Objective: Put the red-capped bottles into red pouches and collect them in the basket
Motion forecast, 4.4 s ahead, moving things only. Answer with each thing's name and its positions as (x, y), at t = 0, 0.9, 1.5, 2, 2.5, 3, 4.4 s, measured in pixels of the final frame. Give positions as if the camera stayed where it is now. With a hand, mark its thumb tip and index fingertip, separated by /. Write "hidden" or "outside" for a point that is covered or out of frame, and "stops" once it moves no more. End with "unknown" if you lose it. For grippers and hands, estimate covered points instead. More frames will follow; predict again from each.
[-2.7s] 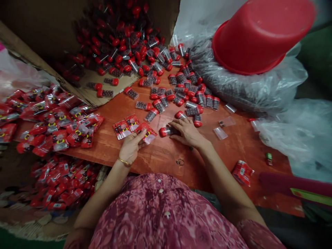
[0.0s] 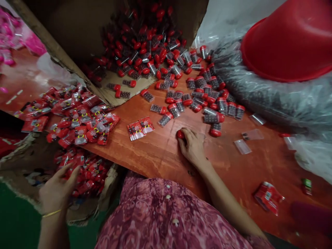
red printed pouch: (147, 126) (149, 122) (161, 142) (162, 136) (169, 140) stops
red-capped bottle: (183, 136) (185, 137) (185, 137) (186, 137) (184, 155) (183, 157) (177, 149)
left hand: (81, 167)/(78, 169) (152, 125)/(153, 121) (167, 143)/(163, 143) (164, 134)/(160, 138) (173, 140)/(168, 144) (172, 143)/(168, 146) (178, 148)/(173, 144)
right hand: (180, 137)/(179, 130) (170, 139)/(168, 132) (166, 142)/(165, 150) (187, 141)/(185, 133) (191, 157)/(183, 155) (188, 157)/(181, 157) (184, 151)/(178, 148)

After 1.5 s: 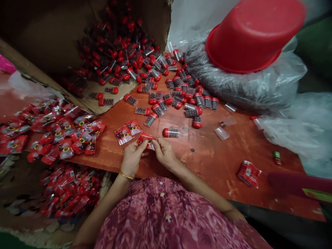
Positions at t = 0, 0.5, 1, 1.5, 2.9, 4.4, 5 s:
red printed pouch: (147, 142) (146, 135) (152, 138) (152, 140) (152, 139) (146, 132) (148, 134)
red-capped bottle: (171, 133) (171, 134) (169, 149) (169, 151) (163, 145) (156, 139) (154, 138)
left hand: (151, 141)/(149, 142) (147, 133)/(146, 138) (155, 138)/(153, 142) (155, 140)/(154, 144) (163, 144)/(158, 141) (161, 135)/(161, 136) (159, 135)/(166, 139)
right hand: (152, 141)/(153, 149) (173, 137)/(170, 130) (176, 151)/(169, 150) (174, 151)/(168, 153) (169, 146)/(164, 144) (161, 142)/(161, 149) (159, 141)/(160, 148)

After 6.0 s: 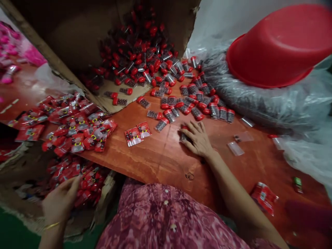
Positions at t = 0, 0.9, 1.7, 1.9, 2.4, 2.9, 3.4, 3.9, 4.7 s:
red printed pouch: (144, 130) (144, 129) (160, 138) (161, 137) (158, 139) (163, 142) (160, 140) (158, 132) (160, 132)
red-capped bottle: (184, 133) (182, 136) (184, 136) (184, 136) (183, 137) (178, 160) (172, 152) (167, 145) (168, 144)
left hand: (91, 174)/(90, 176) (144, 130)/(146, 127) (162, 141)/(159, 147) (166, 140)/(162, 145) (158, 137)/(153, 140) (163, 140)/(159, 142) (171, 145)/(167, 143) (164, 138)/(169, 145) (166, 140)/(168, 141)
right hand: (181, 140)/(180, 129) (168, 142)/(163, 139) (166, 141)/(166, 151) (168, 139)/(166, 148) (177, 138)/(182, 132) (182, 160)/(177, 158) (173, 154)/(168, 150) (170, 148)/(165, 146) (169, 148)/(166, 144)

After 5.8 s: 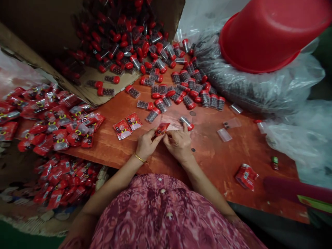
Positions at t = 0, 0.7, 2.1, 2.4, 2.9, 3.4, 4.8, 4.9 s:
red printed pouch: (162, 129) (166, 131) (61, 175) hidden hidden hidden hidden hidden
red printed pouch: (134, 122) (134, 122) (134, 122) (134, 122) (135, 121) (143, 122) (149, 131) (150, 132)
red-capped bottle: (187, 123) (187, 123) (181, 123) (167, 127) (168, 126) (172, 124) (176, 137) (177, 143)
left hand: (163, 136)/(163, 132) (163, 137)/(163, 131) (73, 179)/(66, 180) (108, 145)/(108, 139) (134, 123)/(136, 120) (145, 128)/(141, 122) (151, 130)/(147, 135) (153, 130)/(149, 136)
right hand: (167, 133)/(165, 137) (165, 135)/(160, 136) (180, 125)/(179, 118) (168, 129)/(165, 122) (168, 130)/(167, 125) (150, 125)/(150, 134) (177, 141)/(177, 139) (178, 145)/(178, 142)

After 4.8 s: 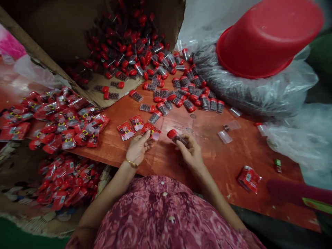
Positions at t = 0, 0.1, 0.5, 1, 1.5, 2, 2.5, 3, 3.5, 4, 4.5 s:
red printed pouch: (151, 131) (152, 132) (158, 137) (159, 133) (154, 130) (153, 128) (151, 133) (61, 172) hidden hidden hidden
red-capped bottle: (177, 138) (178, 143) (176, 146) (173, 142) (167, 141) (165, 138) hidden hidden hidden hidden hidden
red printed pouch: (137, 123) (137, 123) (137, 123) (137, 123) (137, 123) (137, 123) (137, 123) (137, 123) (137, 123) (139, 121) (150, 131)
red-capped bottle: (155, 117) (155, 117) (155, 117) (155, 117) (155, 117) (155, 117) (155, 117) (153, 120) (166, 131) (162, 132) (168, 131)
left hand: (153, 130)/(150, 135) (155, 130)/(152, 136) (160, 136)/(158, 140) (168, 141)/(164, 137) (164, 135)/(161, 135) (163, 135)/(164, 135) (159, 137)/(161, 143) (80, 169)/(71, 180) (138, 125)/(138, 119) (140, 123)/(140, 119) (151, 135)/(152, 139)
right hand: (178, 141)/(178, 139) (179, 145)/(179, 142) (177, 149)/(176, 146) (172, 146)/(172, 142) (167, 145)/(166, 140) (164, 142)/(163, 140) (159, 144)/(160, 142) (153, 126)/(151, 119) (163, 140)/(161, 136) (153, 132)/(152, 127) (155, 132)/(155, 139)

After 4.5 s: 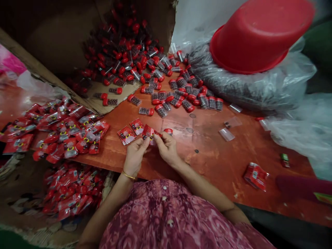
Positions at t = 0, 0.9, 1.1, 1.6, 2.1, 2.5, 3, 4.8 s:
red printed pouch: (149, 134) (152, 134) (153, 135) (155, 136) (154, 133) (153, 131) (153, 129) hidden
red-capped bottle: (168, 133) (170, 139) (176, 148) (170, 147) (168, 142) (165, 140) (164, 138) hidden
left hand: (151, 138)/(152, 142) (149, 133)/(146, 138) (152, 133)/(149, 140) (160, 138)/(158, 137) (165, 140)/(162, 139) (163, 136)/(164, 139) (163, 135)/(164, 137) (112, 148)/(108, 137)
right hand: (155, 135)/(155, 142) (169, 142)/(170, 141) (174, 150)/(176, 147) (168, 149)/(170, 147) (165, 144)/(166, 145) (164, 143)/(164, 143) (163, 142)/(163, 140) (171, 76)/(176, 73)

